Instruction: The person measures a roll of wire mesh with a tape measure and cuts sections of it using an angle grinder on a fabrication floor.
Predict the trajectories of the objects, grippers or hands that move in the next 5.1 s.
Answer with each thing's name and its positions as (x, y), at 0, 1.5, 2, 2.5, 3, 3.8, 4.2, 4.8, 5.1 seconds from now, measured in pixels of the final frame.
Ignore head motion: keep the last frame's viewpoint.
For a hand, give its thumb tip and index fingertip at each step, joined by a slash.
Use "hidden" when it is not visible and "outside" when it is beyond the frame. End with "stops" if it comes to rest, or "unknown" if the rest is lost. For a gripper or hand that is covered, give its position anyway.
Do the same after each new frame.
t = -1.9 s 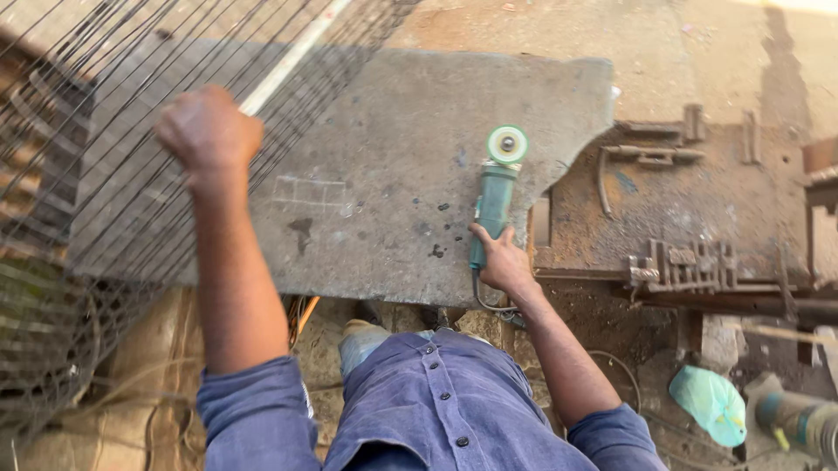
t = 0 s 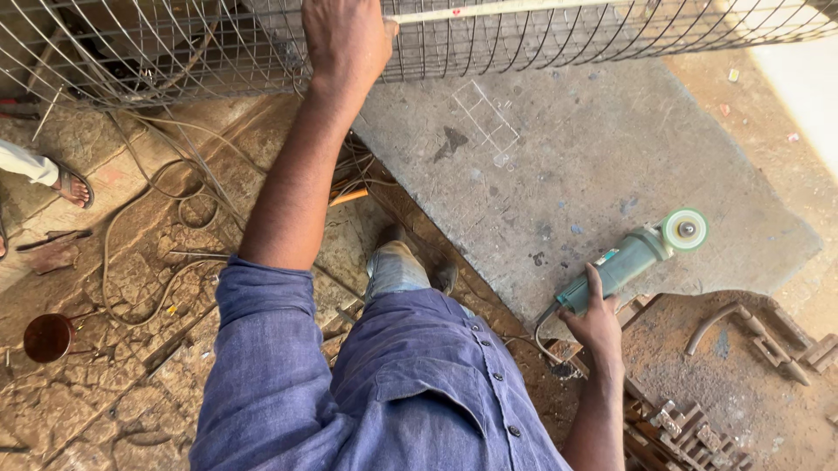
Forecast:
green angle grinder: (630, 259) (492, 129) (471, 101) (467, 92) (465, 99) (470, 70) (464, 75) (464, 53) (465, 41)
roll of wire mesh: (380, 37) (380, 37) (363, 26) (359, 22) (355, 18) (352, 5) outside outside outside
right hand: (558, 313)/(593, 263) (463, 177)/(526, 114) (447, 147)/(506, 77) (442, 136)/(499, 69) (438, 140)/(496, 76) (441, 116)/(502, 45) (437, 117)/(497, 51) (437, 105)/(500, 27) (439, 100)/(497, 15)

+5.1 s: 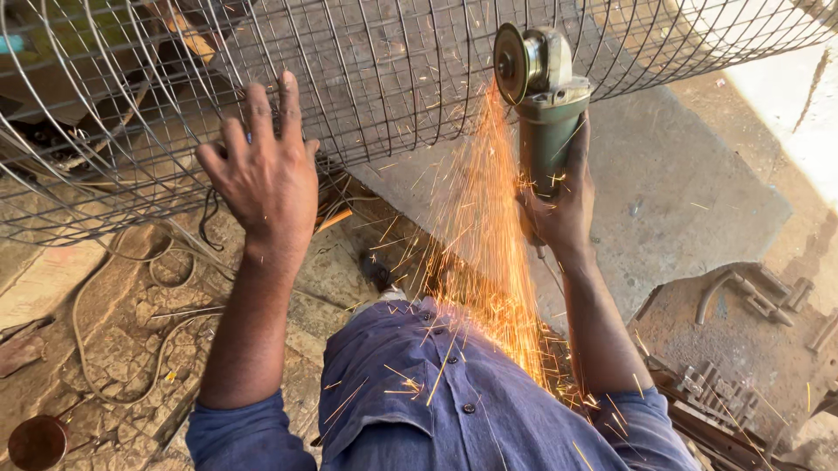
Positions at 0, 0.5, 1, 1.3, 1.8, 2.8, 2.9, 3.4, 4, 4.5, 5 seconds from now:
green angle grinder: (549, 133) (582, 207) (740, 355) outside outside outside outside (708, 357) (607, 219) (573, 229) (560, 219)
blue tape measure: hidden (303, 143) (457, 225) (516, 256) (587, 294) (587, 294) (587, 294) (587, 294) hidden hidden hidden
roll of wire mesh: (380, 81) (359, 94) (482, 164) (482, 164) (482, 164) (482, 164) (482, 164) (482, 164) (364, 96) (372, 129) (383, 129)
left hand: (316, 148)/(282, 79) (352, 145)/(330, 93) (560, 288)/(564, 274) (593, 304)/(596, 296) (622, 399)/(627, 375) outside outside (526, 187)/(525, 178) (359, 49)/outside (390, 129)/(338, 61) (399, 128)/(343, 58)
right hand: (521, 185)/(589, 115) (556, 246)/(609, 188) (713, 380)/(714, 347) outside outside outside outside (694, 380)/(697, 342) (571, 257)/(648, 198) (543, 259)/(614, 202) (533, 251)/(598, 190)

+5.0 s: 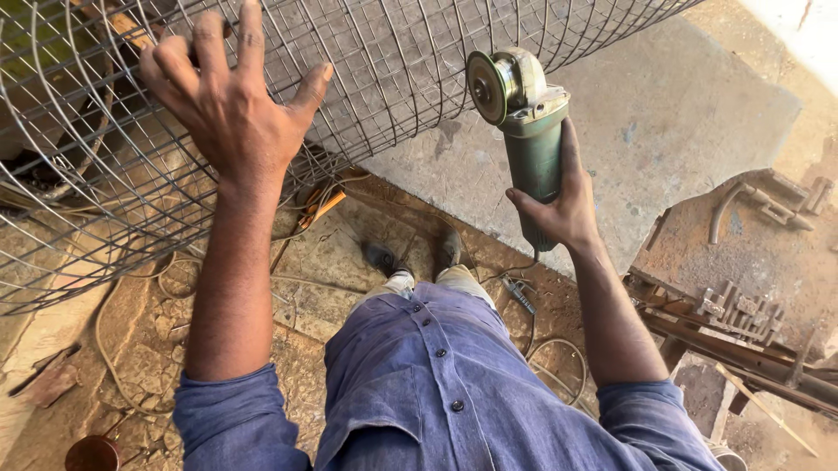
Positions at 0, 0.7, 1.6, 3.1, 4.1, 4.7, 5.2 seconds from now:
green angle grinder: (534, 152) (537, 150) (527, 134) (519, 135) (535, 95) (536, 142) (582, 220)
roll of wire mesh: (327, 85) (335, 85) (336, 67) (326, 66) (337, 61) (324, 34) (350, 75)
left hand: (327, 72)/(246, 0) (330, 87)/(259, 21) (328, 81)/(258, 19) (327, 93)/(255, 33) (357, 94)/(286, 39) (344, 97)/(279, 32) unknown
right hand: (512, 192)/(571, 111) (513, 191)/(575, 115) (508, 175)/(566, 95) (499, 178)/(559, 99) (515, 145)/(572, 57) (507, 191)/(564, 129) (553, 253)/(613, 201)

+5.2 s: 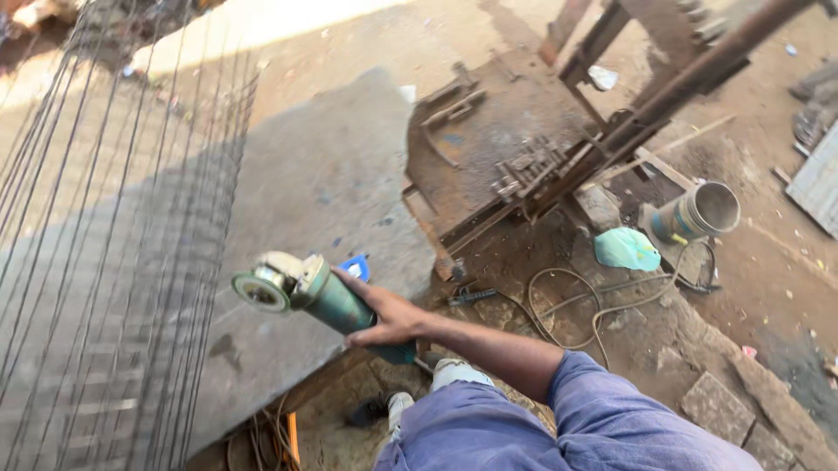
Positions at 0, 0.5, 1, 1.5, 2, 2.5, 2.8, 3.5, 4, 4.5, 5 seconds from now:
green angle grinder: (334, 301) (366, 279) (329, 291) (345, 297) (328, 303) (324, 312) (316, 314) (314, 317) (307, 319) (303, 321) (286, 318)
roll of wire mesh: outside outside (170, 464) (192, 464) (188, 449) (185, 452) (185, 454) (185, 454) (178, 456) (169, 461) (166, 455)
right hand: (350, 343)/(333, 264) (390, 317)/(371, 245) (363, 324)/(316, 252) (372, 326)/(331, 259) (355, 331)/(313, 265) (353, 338)/(306, 277) (345, 339)/(301, 277) (347, 339)/(295, 287) (337, 345)/(290, 281) (332, 346)/(283, 285) (316, 345)/(266, 282)

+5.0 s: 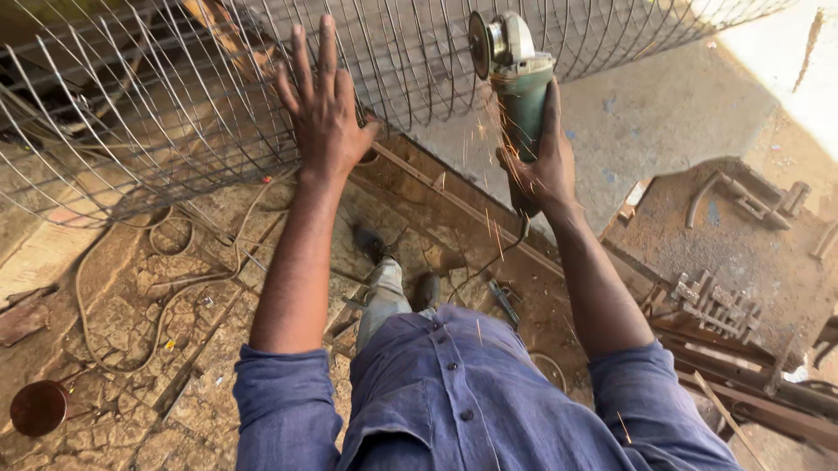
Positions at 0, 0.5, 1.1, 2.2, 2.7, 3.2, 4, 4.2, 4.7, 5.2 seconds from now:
green angle grinder: (522, 110) (528, 86) (528, 91) (530, 75) (524, 59) (528, 51) (517, 40) (512, 34) (563, 55) (632, 166)
roll of wire mesh: (380, 65) (381, 71) (382, 71) (383, 65) (375, 66) (371, 69) (373, 58) (373, 56) (366, 48) (325, 47)
left hand: (378, 115)/(341, 84) (384, 118)/(345, 78) (384, 123)/(347, 86) (387, 130)/(351, 98) (386, 135)/(350, 106) (377, 128)/(354, 109) (386, 131)/(354, 108) (379, 131)/(352, 104) (378, 131)/(343, 92) (357, 76)/(307, 13)
right hand: (498, 148)/(559, 75) (506, 133)/(564, 46) (502, 132)/(567, 53) (503, 121)/(564, 35) (498, 106)/(564, 1) (502, 103)/outside (491, 92)/outside (482, 77)/outside (540, 98)/(584, 32) (632, 156)/(626, 147)

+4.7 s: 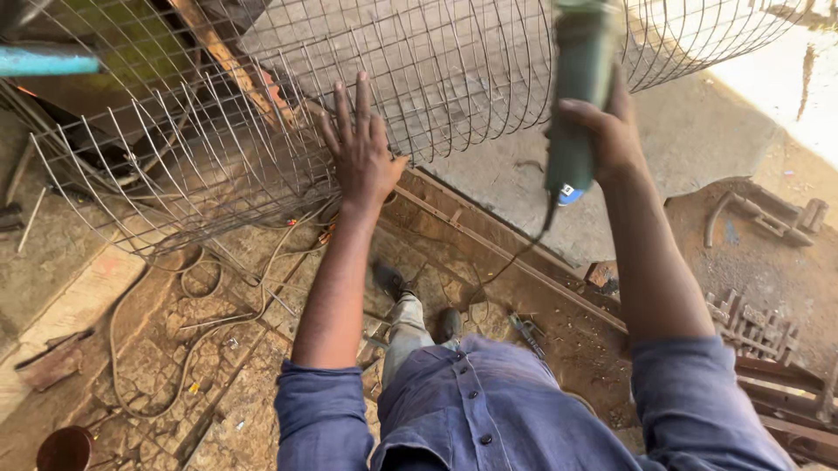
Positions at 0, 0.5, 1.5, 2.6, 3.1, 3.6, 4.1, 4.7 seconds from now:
green angle grinder: (580, 72) (654, 179) (641, 165) (669, 118) stops
blue tape measure: (570, 192) (570, 192) (570, 192) (349, 31) (358, 31) (359, 23) (359, 68) outside
roll of wire mesh: (393, 85) (356, 86) (364, 10) outside outside outside outside outside
left hand: (407, 155)/(376, 120) (388, 107)/(346, 52) (391, 57)/(352, 33) (385, 35)/outside (396, 22)/outside outside (396, 20)/(404, 23) outside
right hand: (562, 110)/(597, 51) (653, 166)/(646, 161) (577, 170)/(613, 152) (363, 33)/outside outside unknown

